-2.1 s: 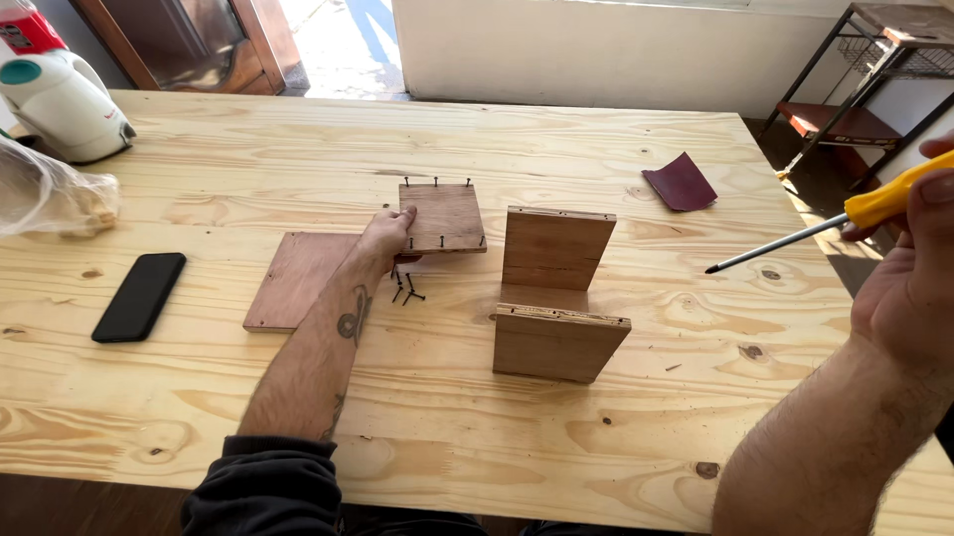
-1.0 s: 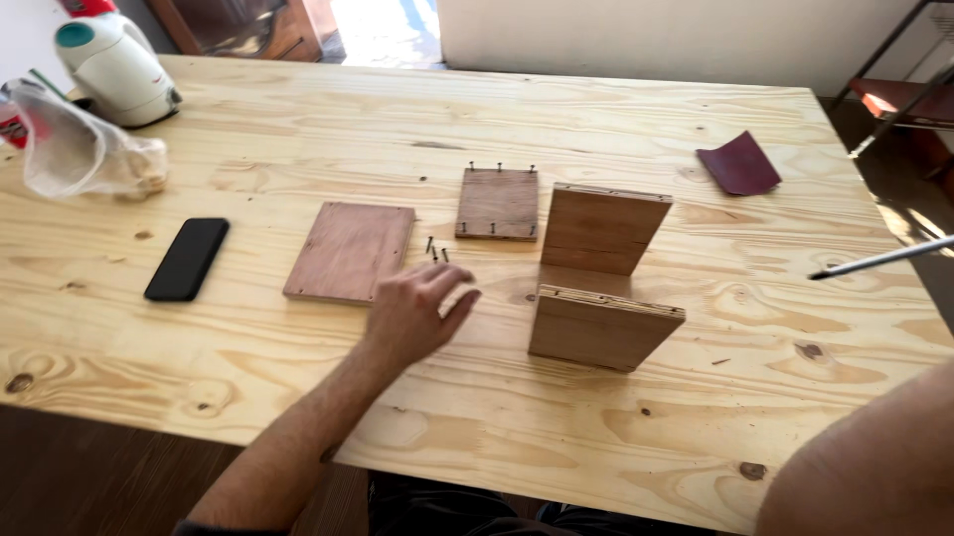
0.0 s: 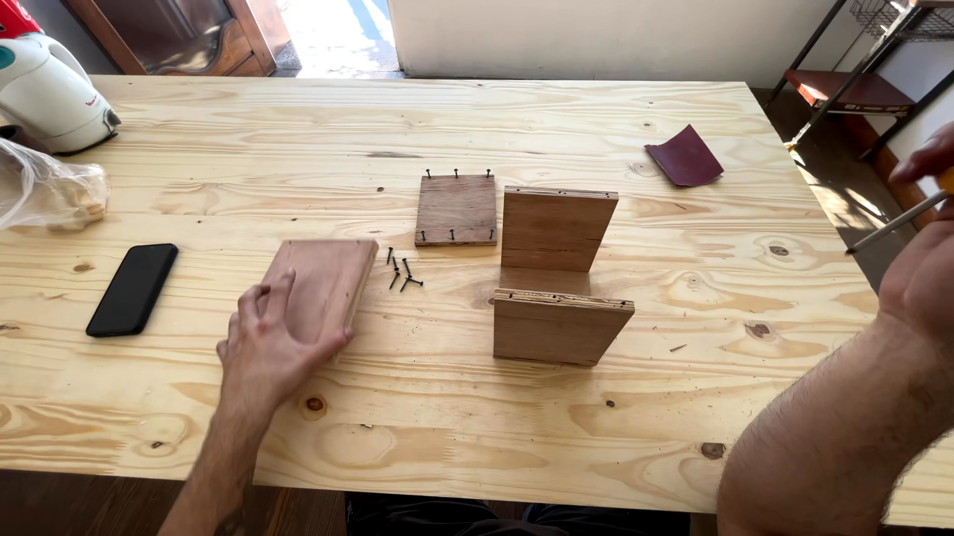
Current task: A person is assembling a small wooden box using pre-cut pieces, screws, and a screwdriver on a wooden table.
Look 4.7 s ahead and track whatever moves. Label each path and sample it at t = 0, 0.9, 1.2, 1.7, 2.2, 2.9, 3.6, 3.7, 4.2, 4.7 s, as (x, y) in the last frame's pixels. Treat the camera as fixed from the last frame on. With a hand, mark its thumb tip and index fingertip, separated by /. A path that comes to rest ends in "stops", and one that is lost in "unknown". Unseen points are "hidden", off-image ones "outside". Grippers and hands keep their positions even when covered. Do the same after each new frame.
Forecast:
yellow-handled screwdriver: (924, 205) (890, 219) (916, 220) (950, 212) (907, 200) (701, 217) (578, 312) (572, 313) (769, 204) (799, 212)
large wooden panel with drilled holes: (316, 292) (299, 344) stops
U-shaped wooden box frame: (556, 280) (556, 280) (553, 270) (571, 283) (551, 288) (565, 292) (532, 307) (522, 308) (533, 304) (547, 331)
left hand: (347, 331)/(288, 273) (602, 372)/(647, 265) (608, 318)/(587, 325) (506, 339)/(502, 314) (512, 340)/(504, 311) (494, 341)/(516, 328) (469, 301)/(506, 298) (461, 303)/(481, 298) (499, 368)/(517, 336) (394, 298)/(379, 275)
right hand: outside/(926, 170) (913, 145)/(903, 159) (946, 148)/(931, 161) outside (886, 141)/(879, 128) (640, 246)/(611, 181) (565, 357)/(559, 327) (551, 365)/(542, 332) (698, 204)/(701, 197) (717, 204)/(717, 195)

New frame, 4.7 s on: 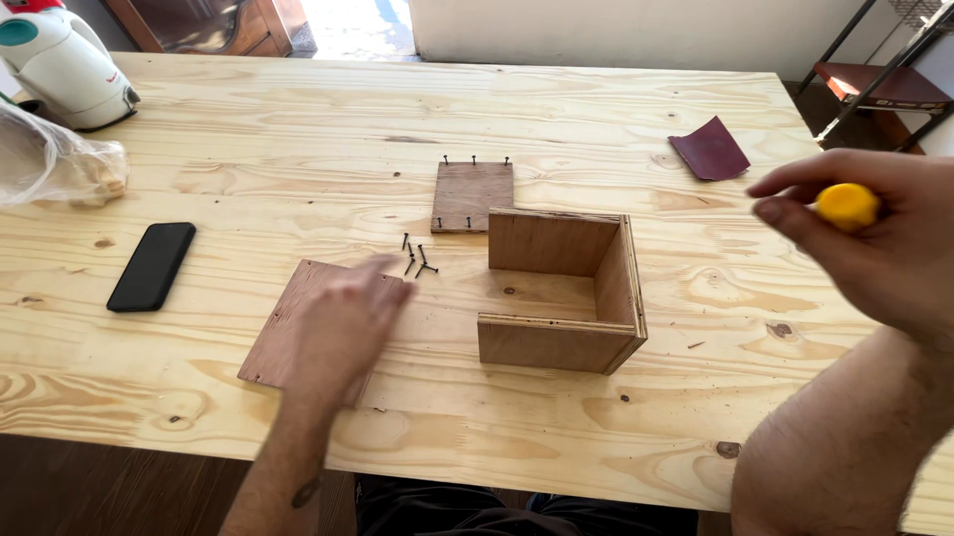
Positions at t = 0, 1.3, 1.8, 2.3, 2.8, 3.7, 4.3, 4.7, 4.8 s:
yellow-handled screwdriver: (845, 207) (874, 205) (888, 207) (831, 204) (887, 153) (824, 187) (817, 189) (813, 191) (802, 188)
large wooden panel with drilled holes: (310, 328) (561, 251) stops
black screw: (410, 266) (410, 266) (410, 266) (410, 266) (410, 266) (453, 194) (652, 292) stops
left hand: (414, 282)/(398, 259) (559, 334)/(617, 219) (558, 338)/(621, 240) (562, 339)/(623, 238) (424, 189)/(426, 200) (444, 194)/(455, 191) (648, 284)/(653, 281) (648, 289)/(655, 288) (646, 292)/(652, 287)
right hand: (755, 197)/(756, 187) (781, 192)/(792, 190) (791, 192)/(802, 192) (747, 203)/(749, 195) (873, 171)/(830, 126) (795, 186)/(792, 145) (794, 165)/(847, 97) (800, 158)/(861, 86) (793, 155)/(850, 85)

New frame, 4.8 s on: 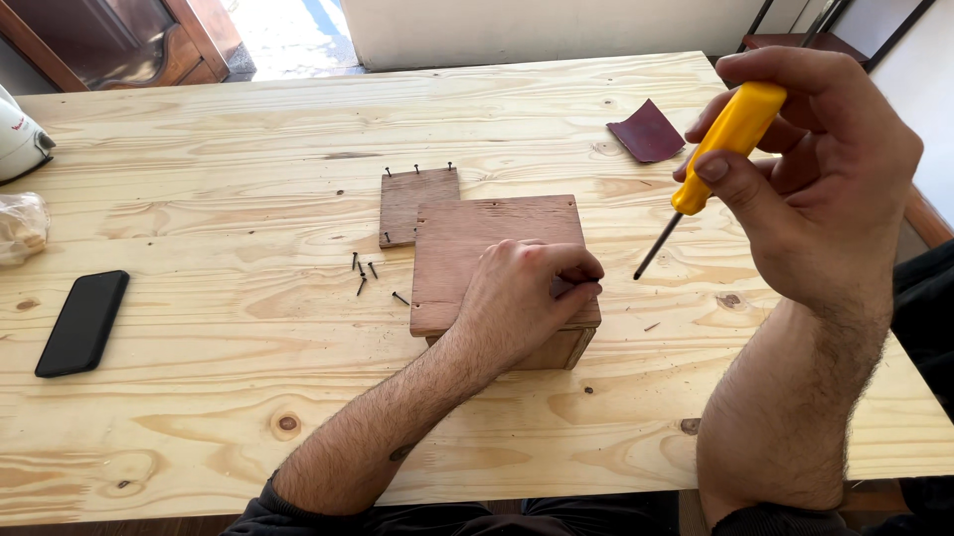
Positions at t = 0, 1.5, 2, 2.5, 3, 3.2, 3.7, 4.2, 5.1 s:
yellow-handled screwdriver: (707, 173) (643, 192) (636, 193) (630, 208) (650, 201) (634, 198) (626, 221) (557, 238) (521, 252)
U-shaped wooden box frame: (549, 351) (549, 351) (549, 351) (549, 351) (549, 351) (549, 351) (549, 351) (495, 357) (503, 342)
black screw: (595, 287) (596, 293) (596, 292) (593, 293) (593, 293) (594, 295) (587, 301) (529, 323) (489, 339)
left hand: (589, 286)/(595, 281) (592, 297)/(610, 253) (597, 301)/(607, 257) (613, 352)/(589, 227) (631, 360)/(587, 227) (630, 329)/(588, 226) (604, 341)/(594, 234) (539, 363)/(496, 224) (502, 367)/(386, 252)
right hand: (695, 142)/(734, 69) (632, 166)/(662, 102) (678, 137)/(649, 86) (618, 192)/(638, 120) (612, 158)/(663, 109) (689, 136)/(635, 84) (660, 184)/(619, 138) (552, 205)/(557, 139) (543, 217)/(505, 181)

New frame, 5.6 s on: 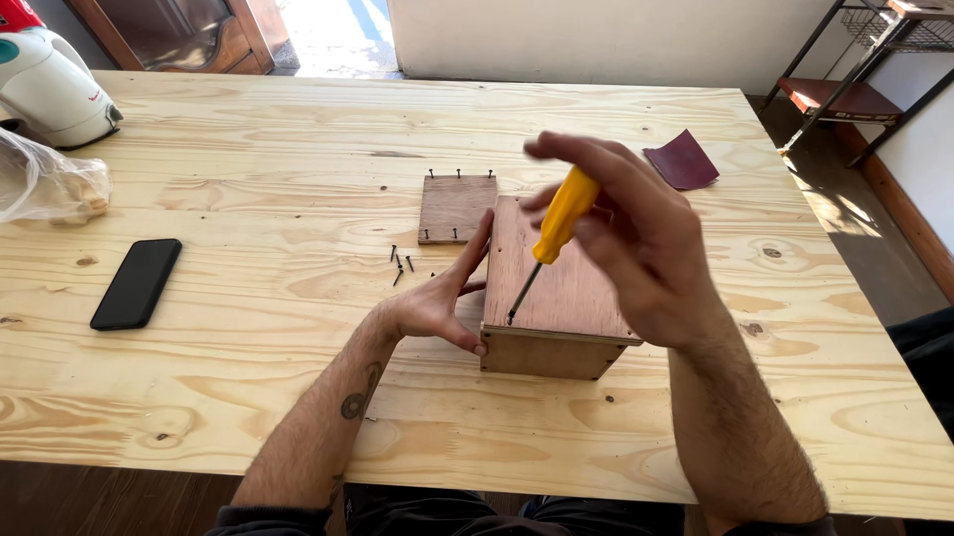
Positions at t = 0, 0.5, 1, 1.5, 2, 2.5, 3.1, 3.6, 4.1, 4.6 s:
yellow-handled screwdriver: (553, 237) (531, 238) (519, 236) (529, 236) (532, 248) (530, 242) (538, 240) (561, 227) (541, 216) (762, 203)
large wooden panel with drilled holes: (560, 264) (555, 265) (551, 260) (548, 260) (545, 260) (542, 264) (543, 270) (547, 270) (534, 272) (554, 270)
U-shaped wooden box frame: (552, 354) (549, 352) (548, 351) (544, 350) (541, 351) (537, 352) (531, 359) stops
black screw: (510, 317) (497, 313) (495, 310) (494, 312) (491, 311) (486, 315) (481, 322) (494, 323) stops
left hand: (487, 351)/(488, 211) (498, 362)/(499, 218) (520, 359)/(522, 250) (524, 356)/(523, 251) (522, 337)/(491, 221) (480, 345)/(495, 203) (479, 294)/(507, 182) (497, 296)/(517, 191) (492, 263)/(491, 169) (519, 338)/(537, 299)
right hand: (580, 212)/(550, 144) (564, 204)/(531, 141) (530, 210)/(530, 155) (498, 233)/(551, 162) (508, 240)/(552, 176) (532, 218)/(534, 161) (543, 217)/(546, 155) (559, 191)/(577, 142) (551, 175)/(569, 134) (854, 164)/(819, 150)

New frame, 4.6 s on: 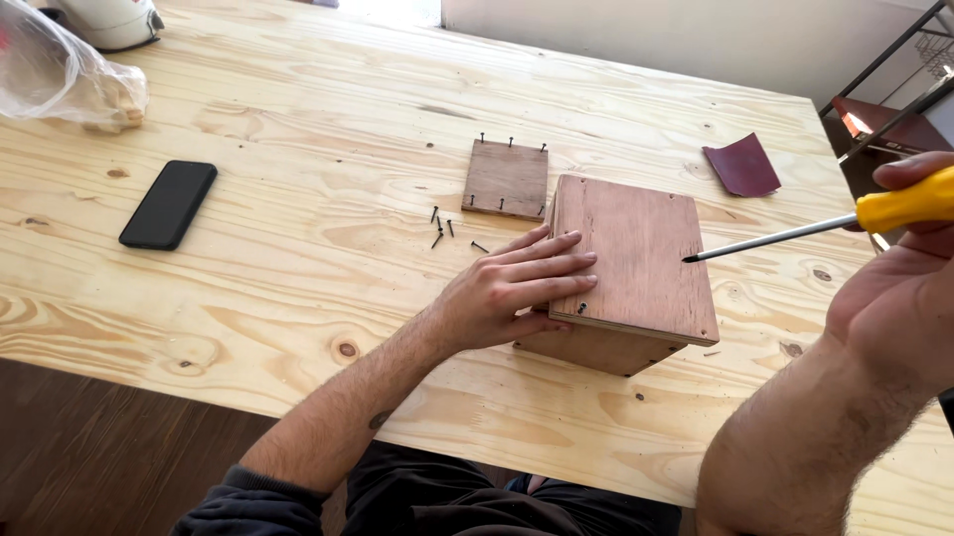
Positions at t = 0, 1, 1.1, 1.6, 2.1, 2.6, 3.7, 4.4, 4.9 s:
yellow-handled screwdriver: (862, 217) (838, 230) (798, 232) (631, 226) (638, 221) (621, 223) (612, 224) (633, 228) (645, 229)
large wooden panel with drilled holes: (632, 255) (626, 253) (626, 253) (623, 254) (624, 252) (622, 251) (626, 252) (660, 252) (660, 252)
black screw: (581, 308) (581, 308) (581, 308) (570, 292) (569, 291) (570, 289) (570, 290) (577, 295) (599, 299)
left hand: (566, 320)/(593, 282) (563, 318)/(579, 267) (561, 316)/(576, 256) (586, 317)/(559, 240) (586, 317)/(559, 242) (586, 318)/(559, 241) (587, 318)/(559, 241) (544, 320)/(534, 212) (702, 202)/(722, 154)
right hand: outside/(943, 169) outside/(902, 186) (899, 194)/(889, 163) (629, 204)/(665, 139) (641, 197)/(673, 133) (619, 182)/(661, 115) (634, 195)/(606, 131) (560, 233)/(652, 182) (694, 308)/(667, 243)

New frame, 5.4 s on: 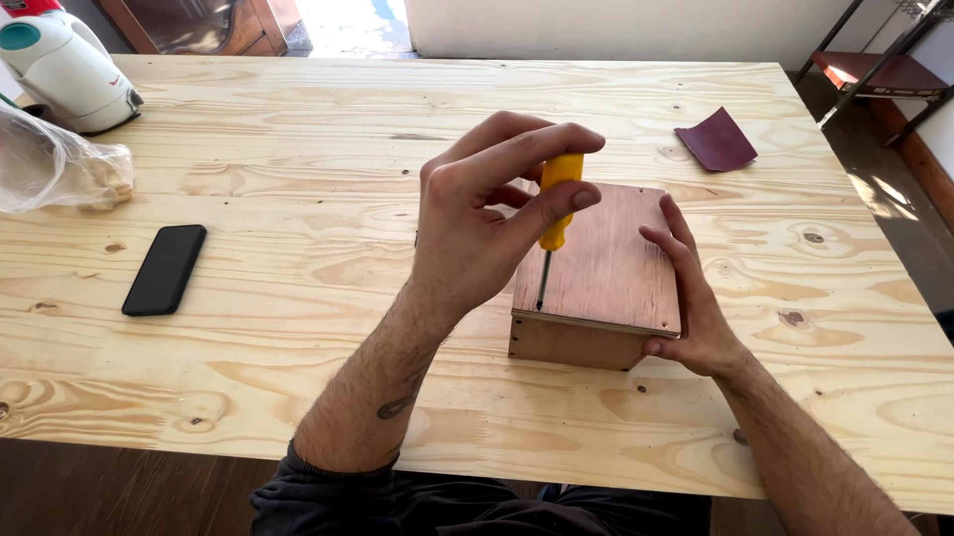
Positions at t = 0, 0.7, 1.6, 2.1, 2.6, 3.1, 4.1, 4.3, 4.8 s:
yellow-handled screwdriver: (555, 223) (556, 223) (557, 217) (560, 237) (541, 223) (547, 213) (553, 243) hidden hidden
left hand: (594, 182)/(593, 147) (595, 186)/(591, 147) (565, 164)/(610, 121) (583, 152)/(586, 228) (520, 103)/(550, 179) (558, 97)/(573, 153) (566, 115)/(560, 187) (603, 137)/(597, 210) (634, 141)/(597, 223)
right hand: (646, 348)/(642, 230) (636, 328)/(641, 246) (640, 326)/(644, 240) (629, 343)/(640, 242) (630, 342)/(641, 240) (639, 328)/(642, 242) (639, 328)/(643, 241) (640, 328)/(644, 242) (617, 343)/(645, 245)

